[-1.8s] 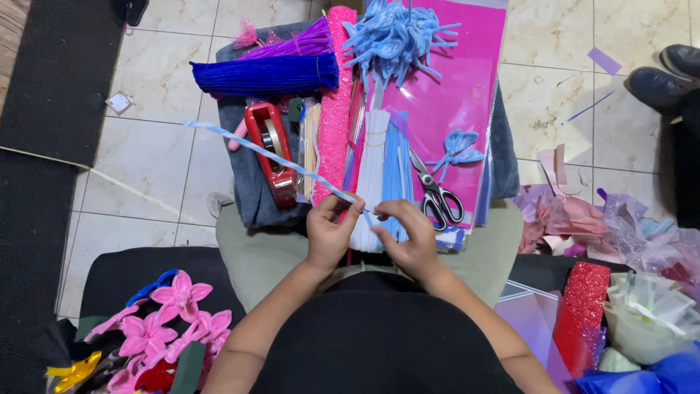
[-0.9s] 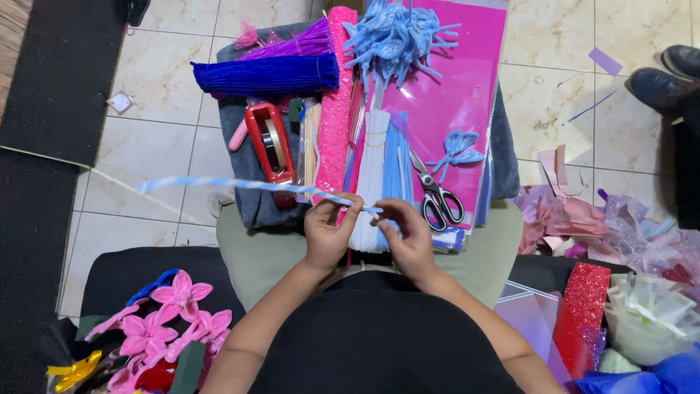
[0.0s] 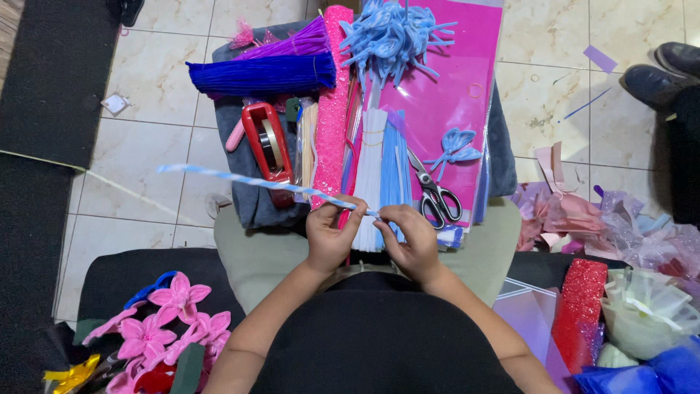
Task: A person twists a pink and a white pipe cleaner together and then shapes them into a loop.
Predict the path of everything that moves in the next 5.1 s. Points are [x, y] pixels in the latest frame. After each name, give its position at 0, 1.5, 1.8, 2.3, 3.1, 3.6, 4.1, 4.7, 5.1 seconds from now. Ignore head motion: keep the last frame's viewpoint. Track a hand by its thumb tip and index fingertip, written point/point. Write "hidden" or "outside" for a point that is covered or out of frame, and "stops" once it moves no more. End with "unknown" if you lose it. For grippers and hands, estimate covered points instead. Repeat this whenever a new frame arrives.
blue and white twisted pipe cleaner: [271, 185] [270, 177] [269, 178] [264, 183] [269, 186] [294, 178] [298, 172] [285, 177] [276, 183]
right hand: [375, 222]/[376, 215] [371, 232]/[375, 225] [376, 222]/[377, 216] [379, 228]/[372, 232] [380, 222]/[374, 228] [377, 228]/[379, 221] [381, 228]/[377, 229] [386, 218]/[385, 223] [384, 218]/[381, 234]

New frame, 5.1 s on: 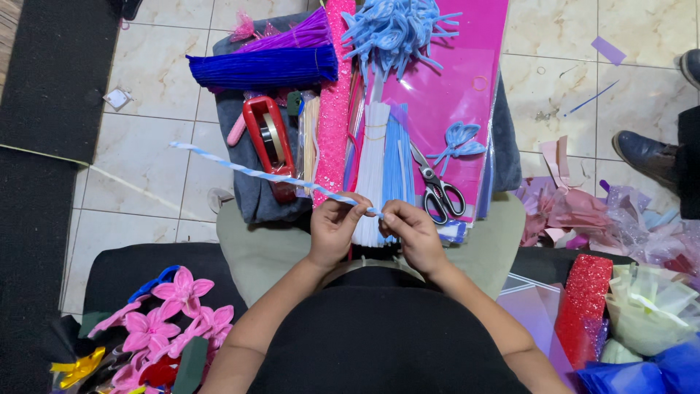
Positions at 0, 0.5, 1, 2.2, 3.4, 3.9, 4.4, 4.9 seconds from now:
blue and white twisted pipe cleaner: [278, 178] [297, 177] [325, 188] [372, 233] [374, 248] [389, 252] [391, 251] [371, 240]
left hand: [366, 204]/[367, 204] [372, 208]/[372, 208] [282, 167]/[300, 172] [361, 187]/[394, 189] [373, 202]/[402, 204] [371, 201]/[397, 214] [372, 201]/[388, 198] [361, 200]/[370, 215]
right hand: [386, 214]/[384, 229] [382, 215]/[382, 212] [396, 214]/[401, 220] [374, 215]/[372, 207] [373, 218]/[359, 211] [371, 222]/[369, 220] [374, 214]/[378, 218] [366, 217]/[368, 228]

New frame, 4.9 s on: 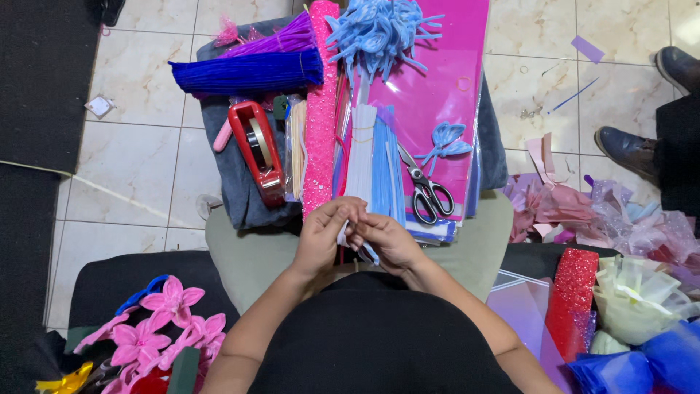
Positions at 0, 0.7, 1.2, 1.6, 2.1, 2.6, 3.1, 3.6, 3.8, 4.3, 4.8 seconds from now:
blue and white twisted pipe cleaner: [359, 242] [335, 223] [326, 223] [327, 214] [338, 214] [354, 203] [356, 226] [302, 224] [307, 223] [321, 220] [334, 218]
left hand: [347, 202]/[357, 217] [317, 192]/[329, 211] [298, 189]/[314, 206] [289, 171]/[303, 174] [316, 172]/[330, 174] [346, 182]/[371, 187] [360, 198]/[373, 207] [294, 200]/[310, 204] [350, 213]/[359, 218] [366, 205]/[371, 207] [345, 206]/[352, 210]
right hand: [353, 219]/[355, 230] [345, 238]/[341, 251] [342, 245]/[345, 258] [358, 231]/[337, 244] [347, 236]/[341, 232] [353, 208]/[354, 214] [353, 209]/[352, 211] [398, 182]/[401, 182] [398, 180]/[401, 181] [389, 175]/[392, 176] [361, 137]/[360, 132]

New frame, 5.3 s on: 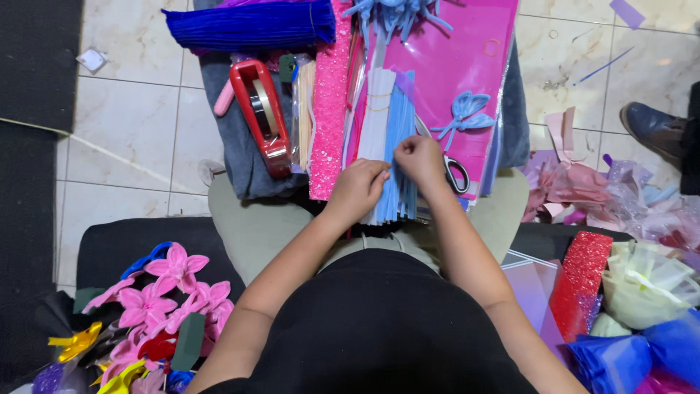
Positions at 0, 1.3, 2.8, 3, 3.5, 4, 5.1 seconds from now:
blue and white twisted pipe cleaner: hidden hidden [314, 136] [308, 137] [335, 138] hidden hidden
light blue pipe cleaner: hidden [472, 200] [344, 164] [329, 170] [364, 193] [417, 184] [395, 190]
left hand: [385, 173]/[390, 171] [400, 171]/[408, 176] [299, 98]/[317, 103] [287, 95]/[307, 95] [318, 100]/[334, 101] [363, 152]/[382, 147] [381, 182]/[385, 190]
right hand: [397, 147]/[400, 151] [444, 200]/[425, 195] [362, 210]/[363, 211] [359, 219]/[359, 228] [378, 171]/[375, 156] [380, 167]/[378, 170] [393, 188]/[388, 186]

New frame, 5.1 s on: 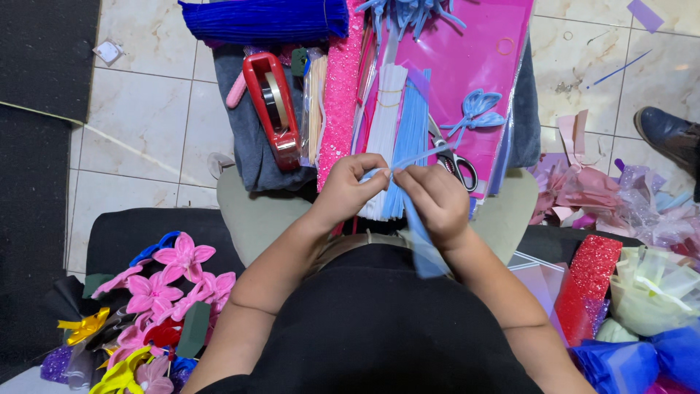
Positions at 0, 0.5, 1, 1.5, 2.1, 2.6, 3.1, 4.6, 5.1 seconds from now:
light blue pipe cleaner: [402, 181] [396, 179] [399, 168] [395, 168] [396, 161] [405, 174] [404, 168] [409, 168] [402, 169]
left hand: [389, 173]/[392, 182] [390, 178]/[386, 183] [392, 168]/[399, 173] [395, 178]/[398, 183] [390, 181]/[398, 167] [400, 171]/[404, 168] [394, 167]/[397, 155] [402, 160]/[396, 168] [390, 154]/[382, 167]
right hand: [401, 178]/[396, 176] [397, 173]/[393, 177] [407, 170]/[411, 159] [405, 179]/[403, 180] [411, 167]/[407, 167] [413, 167]/[408, 170] [399, 182]/[401, 181] [392, 205]/[396, 205] [391, 209]/[397, 195]

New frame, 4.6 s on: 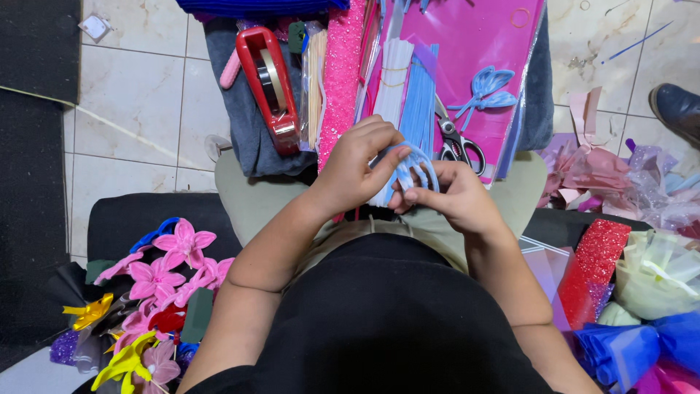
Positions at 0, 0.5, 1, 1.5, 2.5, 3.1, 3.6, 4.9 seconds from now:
blue and white twisted pipe cleaner: [404, 175] [394, 178] [395, 184] [388, 187] [391, 184] [384, 188] [391, 163] [377, 164]
light blue pipe cleaner: [416, 156] [408, 157] [406, 157] [398, 164] [396, 176] [385, 179] [394, 156] [385, 169]
left hand: [409, 148]/[402, 156] [396, 142]/[387, 155] [394, 137]/[388, 155] [398, 153]/[388, 165] [404, 159]/[392, 168] [404, 148]/[440, 139] [407, 156]/[441, 149] [396, 153]/[374, 183]
right hand: [397, 195]/[402, 195] [396, 199]/[403, 183] [399, 189]/[396, 190] [415, 176]/[401, 173] [386, 185]/[380, 208] [382, 185]/[383, 207] [390, 179]/[390, 190] [419, 170]/[397, 170]

